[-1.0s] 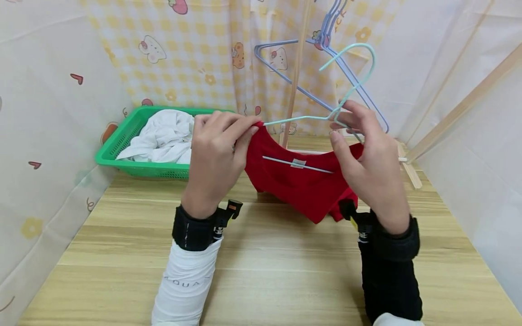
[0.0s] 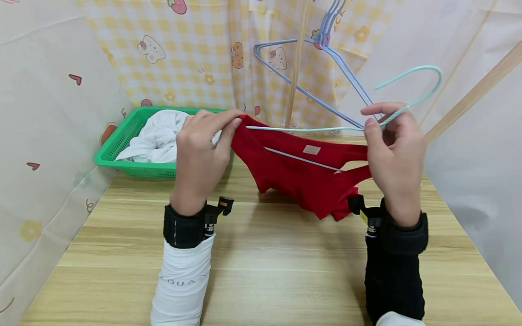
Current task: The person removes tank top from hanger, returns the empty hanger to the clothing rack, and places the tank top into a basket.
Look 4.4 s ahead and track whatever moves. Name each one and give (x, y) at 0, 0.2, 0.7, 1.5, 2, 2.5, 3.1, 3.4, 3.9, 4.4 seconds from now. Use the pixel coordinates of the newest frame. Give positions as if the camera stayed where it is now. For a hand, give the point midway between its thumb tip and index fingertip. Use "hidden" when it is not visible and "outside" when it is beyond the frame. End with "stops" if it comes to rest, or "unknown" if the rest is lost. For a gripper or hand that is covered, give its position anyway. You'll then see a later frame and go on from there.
red tank top: (303, 179) (303, 177) (306, 179) (314, 192) (310, 194) (303, 198) stops
mint green hanger: (338, 136) (342, 134) (346, 126) (378, 104) (448, 82) (440, 98) (433, 113) (404, 112) (386, 110) (382, 65)
left hand: (240, 116) (232, 114) (245, 118) (274, 143) (274, 147) (275, 148) (269, 143) (263, 140) (255, 134) (256, 132)
right hand: (368, 113) (377, 111) (388, 107) (425, 104) (511, 116) unknown

